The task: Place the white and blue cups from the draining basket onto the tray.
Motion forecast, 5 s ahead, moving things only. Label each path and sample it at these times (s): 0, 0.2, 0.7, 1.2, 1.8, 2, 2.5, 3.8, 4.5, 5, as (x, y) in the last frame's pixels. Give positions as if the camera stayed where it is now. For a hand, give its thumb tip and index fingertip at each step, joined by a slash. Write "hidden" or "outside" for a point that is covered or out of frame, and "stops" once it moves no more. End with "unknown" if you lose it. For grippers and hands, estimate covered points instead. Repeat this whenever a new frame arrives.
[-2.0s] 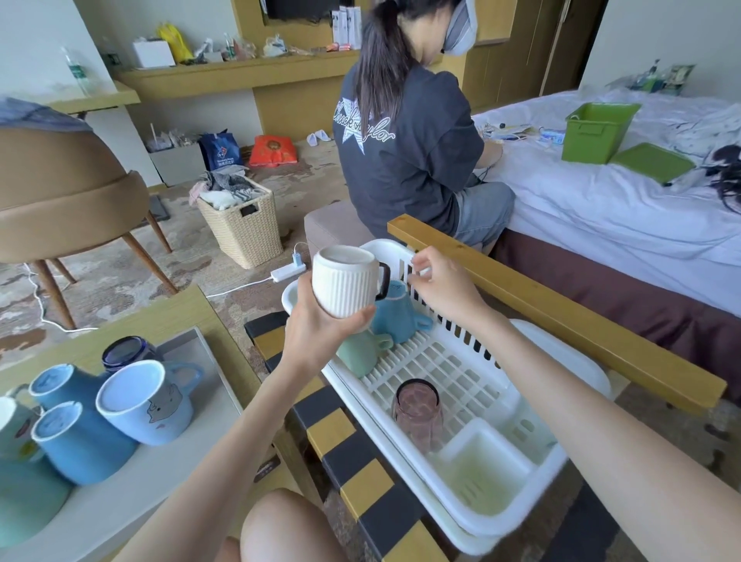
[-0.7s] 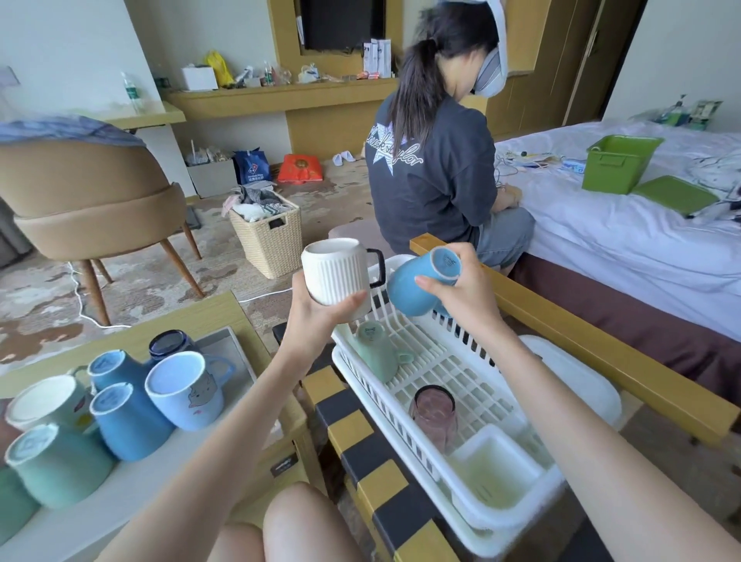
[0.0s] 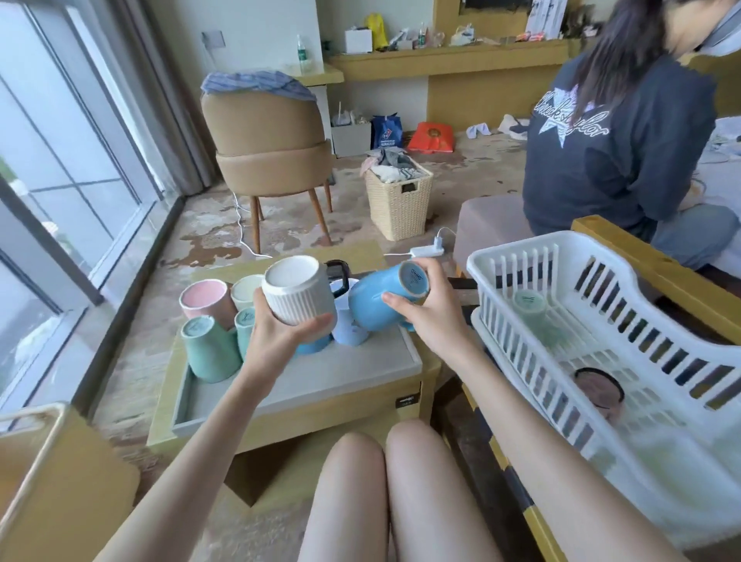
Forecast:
white ribbed mug with black handle: (299, 291) (269, 329) (237, 364) (225, 372) (219, 368) (195, 357) (145, 357) (121, 359) (268, 324) (293, 347)
blue tapered mug: (386, 297) (354, 315) (311, 344) (290, 356) (286, 360) (275, 362) (255, 359) (197, 380) stops
left hand: (329, 319)/(289, 285) (299, 353)/(255, 317) (262, 389)/(221, 347) (245, 392)/(206, 357) (236, 393)/(199, 352) (217, 386)/(173, 340) (169, 382)/(121, 343) (145, 382)/(92, 348) (290, 348)/(246, 314) (304, 380)/(268, 327)
right hand: (383, 296)/(403, 268) (351, 314)/(370, 287) (305, 339)/(322, 310) (281, 348)/(304, 323) (272, 362)/(298, 333) (258, 367)/(286, 336) (244, 352)/(271, 323) (179, 388)/(215, 351) (284, 326)/(293, 294) (270, 356)/(302, 316)

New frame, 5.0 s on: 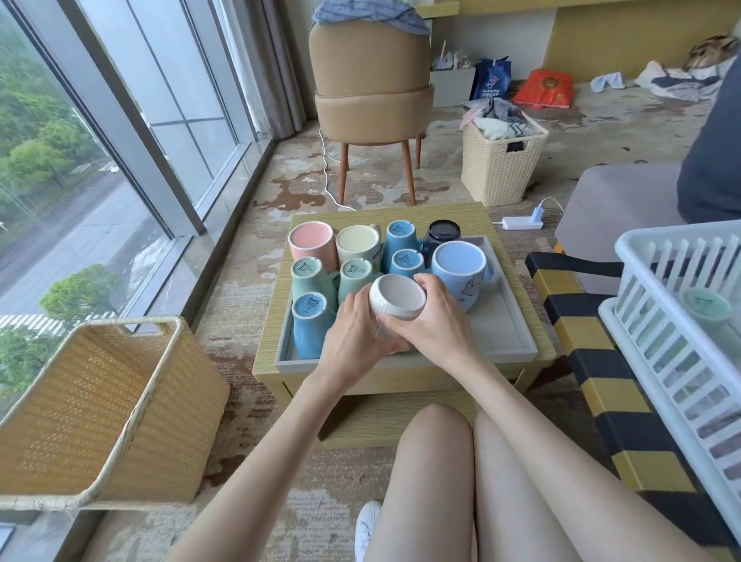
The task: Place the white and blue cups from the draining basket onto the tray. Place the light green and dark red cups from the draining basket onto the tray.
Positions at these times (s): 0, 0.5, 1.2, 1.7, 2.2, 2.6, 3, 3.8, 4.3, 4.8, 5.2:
white ribbed mug with black handle: (397, 307) (385, 317) (380, 320) (397, 319) stops
blue tapered mug: (313, 324) (328, 333) (328, 333) (306, 328) stops
light green tapered mug: (704, 317) (704, 317) (704, 317) (704, 317) (704, 317) (704, 317) (709, 334) outside (512, 266) (471, 312) (460, 322)
dark red translucent cup: hidden hidden hidden hidden outside outside outside outside (691, 269) (585, 301) (550, 314)
left hand: (410, 344)/(377, 283) (343, 318)/(326, 282) (336, 317)/(329, 287) (518, 253)/(519, 246) (730, 331)/(719, 326) (729, 322)/(732, 294) (733, 340)/(731, 275) outside/(722, 208) (532, 251)/(499, 232) (493, 297)/(462, 269) (480, 310)/(447, 285)
right hand: (380, 314)/(414, 276) (370, 327)/(403, 284) (363, 336)/(397, 282) (587, 221)/(593, 215) outside outside outside outside (618, 280)/(665, 252) (537, 312)/(566, 282) (509, 329)/(520, 287)

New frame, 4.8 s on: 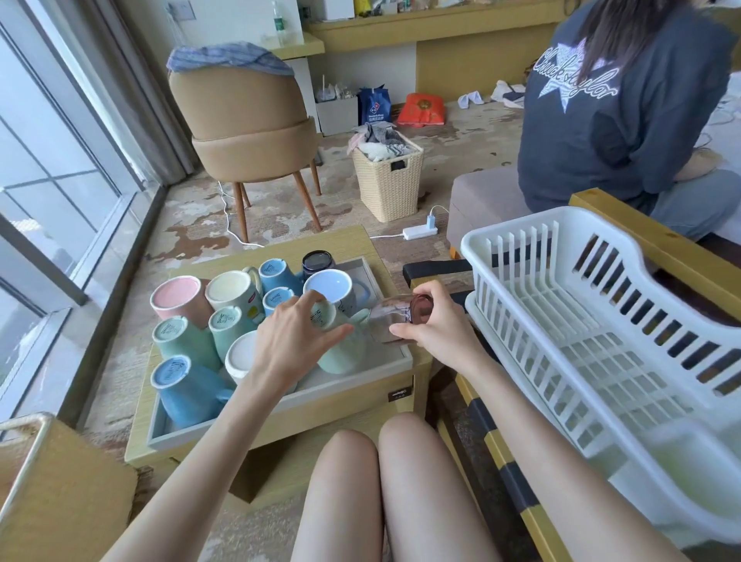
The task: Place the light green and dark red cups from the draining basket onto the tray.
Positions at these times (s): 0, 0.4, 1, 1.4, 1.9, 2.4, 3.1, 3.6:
light green tapered mug: (337, 340) (334, 349) (332, 348) stops
dark red translucent cup: (402, 315) (378, 333) (364, 333) (359, 332) (338, 332) stops
left hand: (351, 321)/(323, 300) (348, 334)/(317, 316) (350, 338)/(313, 311) (340, 343)/(324, 317) (286, 325)/(285, 313) (278, 338)/(276, 334) (279, 312)/(273, 289) (291, 311)/(286, 286)
right hand: (390, 327)/(412, 294) (374, 347)/(380, 305) (362, 349)/(369, 302) (358, 343)/(366, 300) (326, 304)/(341, 282) (299, 346)/(310, 310) (305, 307)/(336, 271) (310, 308)/(329, 266)

